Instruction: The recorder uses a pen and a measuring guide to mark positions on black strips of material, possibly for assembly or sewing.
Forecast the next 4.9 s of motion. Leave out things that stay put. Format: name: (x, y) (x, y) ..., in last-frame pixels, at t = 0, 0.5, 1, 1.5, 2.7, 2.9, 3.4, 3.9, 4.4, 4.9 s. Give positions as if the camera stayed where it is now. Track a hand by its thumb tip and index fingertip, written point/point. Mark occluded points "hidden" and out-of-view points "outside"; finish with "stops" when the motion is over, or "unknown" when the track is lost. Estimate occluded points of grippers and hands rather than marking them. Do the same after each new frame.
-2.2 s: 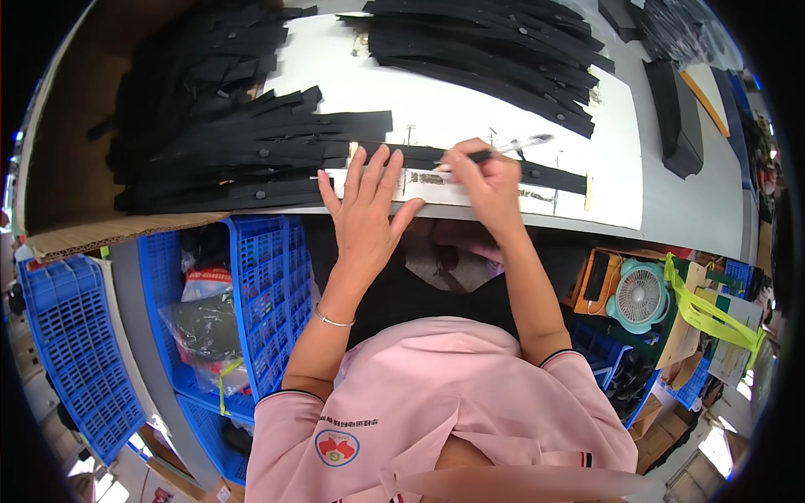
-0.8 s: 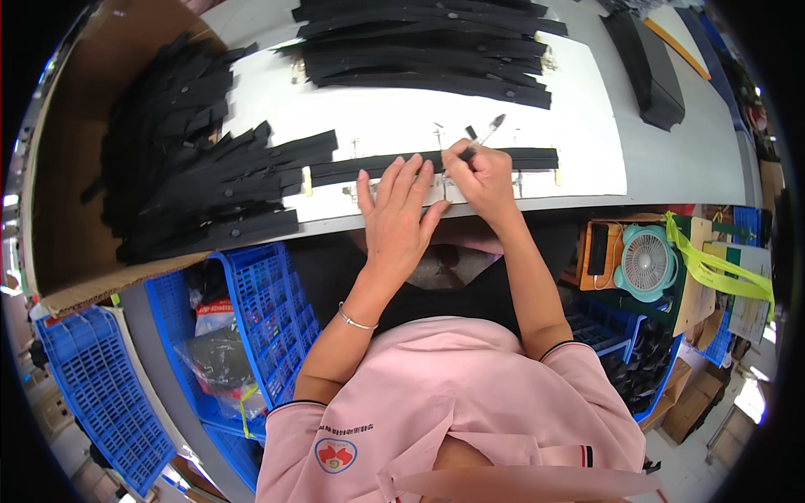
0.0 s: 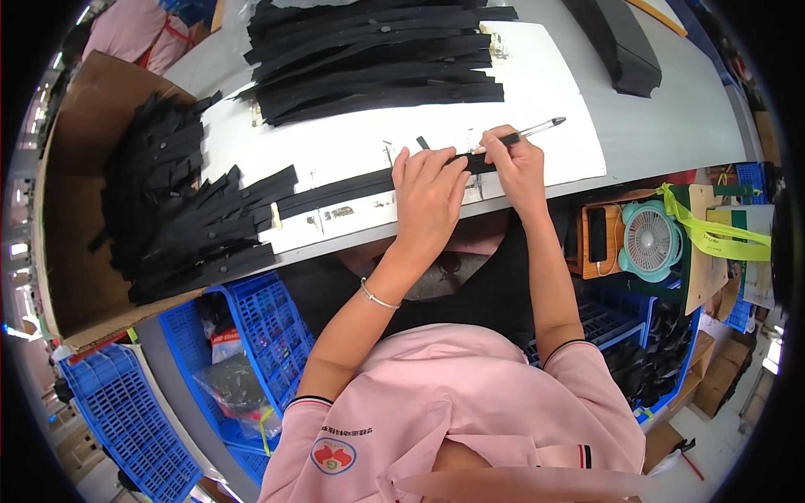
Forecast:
pen with black grip: (516, 136) (514, 142) (534, 146) (483, 148) (531, 200) (520, 198) (365, 162) (366, 163) (371, 167) (447, 142)
black fabric strip with button: (384, 181) (385, 181) (388, 180) (364, 163) (390, 115) stops
black fabric strip with button: hidden hidden hidden hidden (397, 175) (387, 177) (408, 173) (409, 174) (415, 172) (389, 176)
left hand: (462, 180)/(461, 161) (463, 174)/(463, 162) (417, 180)/(417, 154) (257, 194)/(256, 179) (359, 228)/(315, 195) (359, 229)/(312, 196) (364, 227)/(318, 195) (364, 228)/(318, 197) (364, 228)/(318, 197) (377, 229)/(327, 190)
right hand: (488, 136)/(483, 144) (486, 144)/(484, 152) (495, 144)/(491, 147) (451, 149)/(467, 125) (511, 181)/(515, 164) (492, 173)/(491, 157) (330, 176)/(332, 174) (332, 176)/(340, 182) (340, 183)/(344, 189) (412, 145)/(410, 152)

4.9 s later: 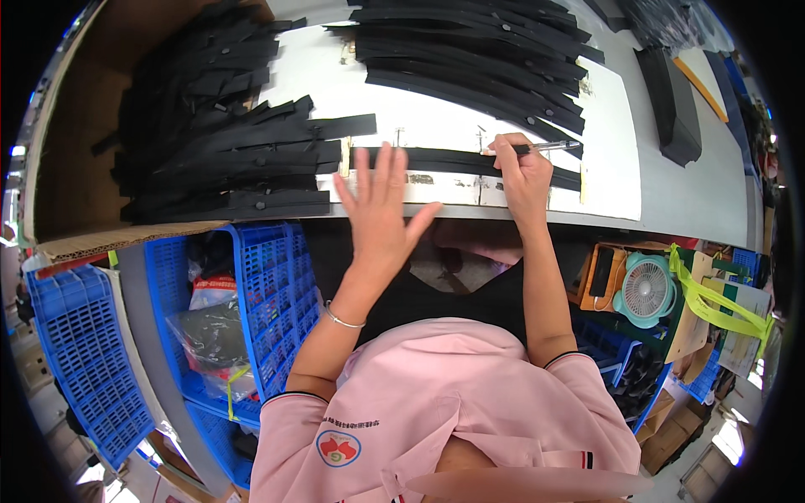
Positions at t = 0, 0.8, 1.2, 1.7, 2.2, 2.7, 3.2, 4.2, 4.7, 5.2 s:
pen with black grip: (531, 148) (516, 150) (586, 168) (586, 166) (582, 172) (596, 179) (548, 163) (566, 228) (575, 224) (549, 203)
black fabric strip with button: (465, 161) (467, 163) (467, 163) (463, 164) (464, 165) (444, 162) (449, 143) (475, 111) stops
black fabric strip with button: (293, 132) (293, 132) (293, 132) (293, 132) (293, 132) (293, 132) (289, 127) (478, 149) (468, 163) (461, 162)
left hand: (438, 208)/(404, 154) (473, 212)/(461, 170) (469, 211)/(459, 169) (530, 187)/(530, 172) (534, 180)/(535, 172) (504, 170)/(511, 149) (344, 132)/(333, 119) (461, 170)/(466, 156) (425, 203)/(410, 163) (411, 205)/(386, 163)
right hand: (499, 139)/(492, 146) (487, 152)/(483, 163) (555, 157)/(544, 164) (563, 155)/(552, 163) (561, 160)/(552, 171) (567, 163)/(558, 170) (520, 153)/(546, 136) (557, 201)/(570, 184) (567, 198)/(574, 184) (522, 171)/(516, 157)

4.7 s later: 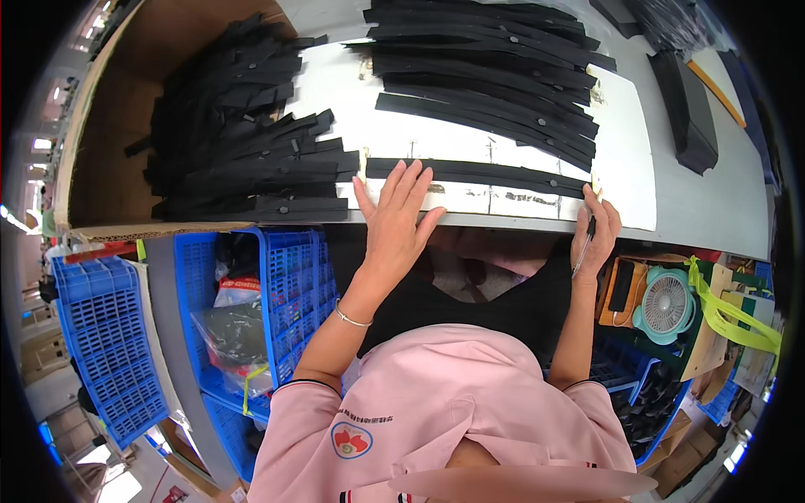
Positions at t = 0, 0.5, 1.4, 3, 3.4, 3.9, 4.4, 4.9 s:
pen with black grip: (589, 234) (558, 212) (464, 156) (526, 167) (529, 167) (609, 176) (594, 176) (592, 180)
left hand: (440, 211)/(425, 172) (426, 213)/(403, 173) (430, 214)/(408, 172) (489, 226)/(476, 181) (487, 224)/(475, 181) (482, 223)/(473, 183) (546, 194)/(547, 181) (545, 191)/(545, 180)
right hand: (582, 208)/(588, 194) (532, 180)/(526, 167) (430, 152)/(432, 160) (501, 159)/(502, 164) (495, 167)/(497, 175) (576, 162)/(569, 172) (567, 165)/(563, 174) (565, 173)/(562, 180)

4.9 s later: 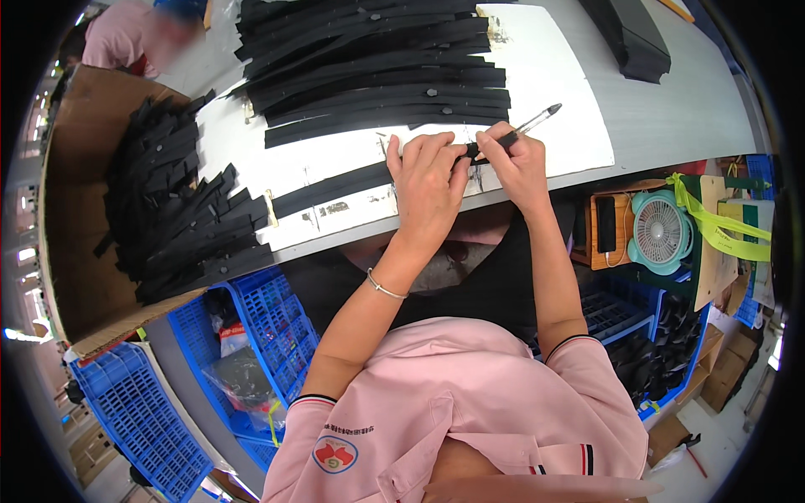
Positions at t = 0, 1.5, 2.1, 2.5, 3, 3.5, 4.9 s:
pen with black grip: (516, 133) (541, 127) (539, 128) (536, 130) (472, 198) (490, 199) (526, 195)
black fabric strip with button: (381, 176) (380, 100) stops
black fabric strip with button: (204, 274) (204, 274) (204, 274) (203, 261) (328, 188) (370, 184) (365, 183)
left hand: (464, 164)/(460, 153) (255, 214)/(209, 209) (254, 200)/(249, 189) (249, 199)/(247, 193) (426, 166)/(434, 142) (341, 202)/(350, 184) (348, 224)/(314, 194)
right hand: (481, 137)/(482, 145) (504, 123)/(500, 130) (499, 123)/(496, 131) (495, 125)/(492, 132) (451, 171)/(448, 152) (488, 176)/(476, 160) (513, 171)/(512, 152)

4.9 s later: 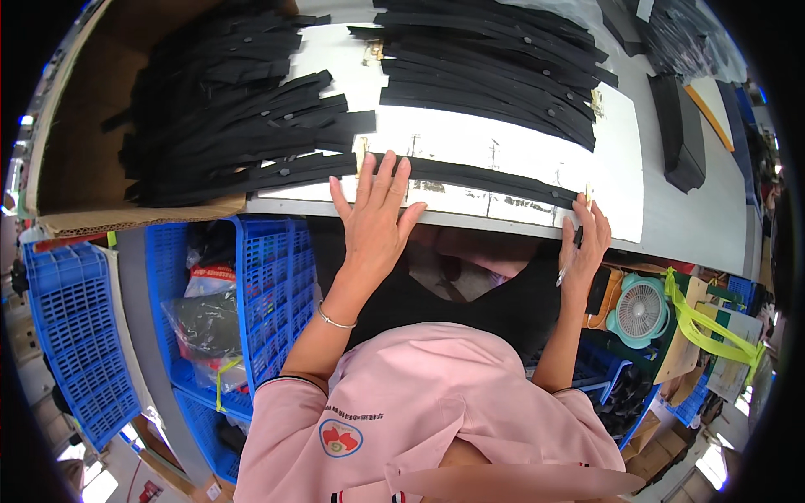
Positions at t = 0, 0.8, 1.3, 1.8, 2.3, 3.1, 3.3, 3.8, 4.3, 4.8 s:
pen with black grip: (575, 241) (467, 157) (469, 163) (460, 163) (548, 179) (532, 176) (531, 177) (529, 179) (605, 194) (589, 191)
black fabric strip with button: (473, 176) (495, 182) (494, 182) (495, 181) (477, 177) stops
left hand: (422, 205)/(404, 163) (426, 207)/(399, 159) (426, 206)/(402, 159) (424, 207)/(401, 160) (423, 205)/(399, 161) (480, 188)/(482, 178) (480, 188)/(481, 180) (479, 187)/(480, 180) (474, 187)/(476, 181) (540, 202)/(543, 189)
right hand: (571, 218)/(578, 204) (427, 154)/(427, 160) (426, 163)/(424, 168) (421, 170)/(423, 179) (514, 166)/(507, 169) (502, 167)/(498, 174) (502, 167)/(498, 174) (497, 175)/(496, 185) (576, 179)/(561, 184) (566, 178)/(555, 185)

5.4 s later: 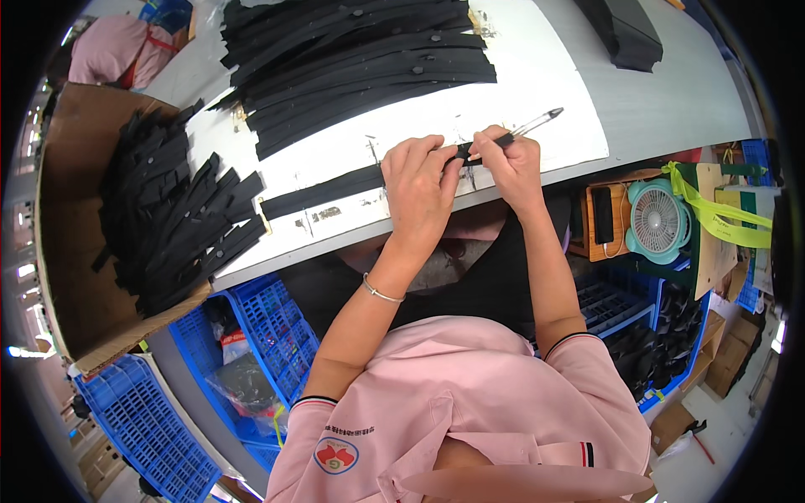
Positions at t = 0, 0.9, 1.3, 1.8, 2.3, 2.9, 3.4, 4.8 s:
pen with black grip: (513, 135) (545, 134) (536, 130) (526, 130) (462, 205) (531, 190) (409, 166) (359, 162)
black fabric strip with button: (375, 177) (371, 123) stops
black fabric strip with button: hidden hidden hidden (201, 257) (313, 199) (382, 170) (360, 177) (396, 169)
left hand: (456, 166)/(451, 153) (430, 150)/(411, 118) (304, 218)/(297, 189) (251, 216)/(243, 211) (409, 174)/(406, 153) (341, 223)/(300, 196) stops
right hand: (477, 135)/(475, 146) (508, 126)/(497, 139) (501, 121)/(490, 131) (489, 123)/(479, 133) (444, 169)/(440, 140) (515, 162)/(513, 140) (369, 168)/(360, 166) (329, 185)/(332, 194)

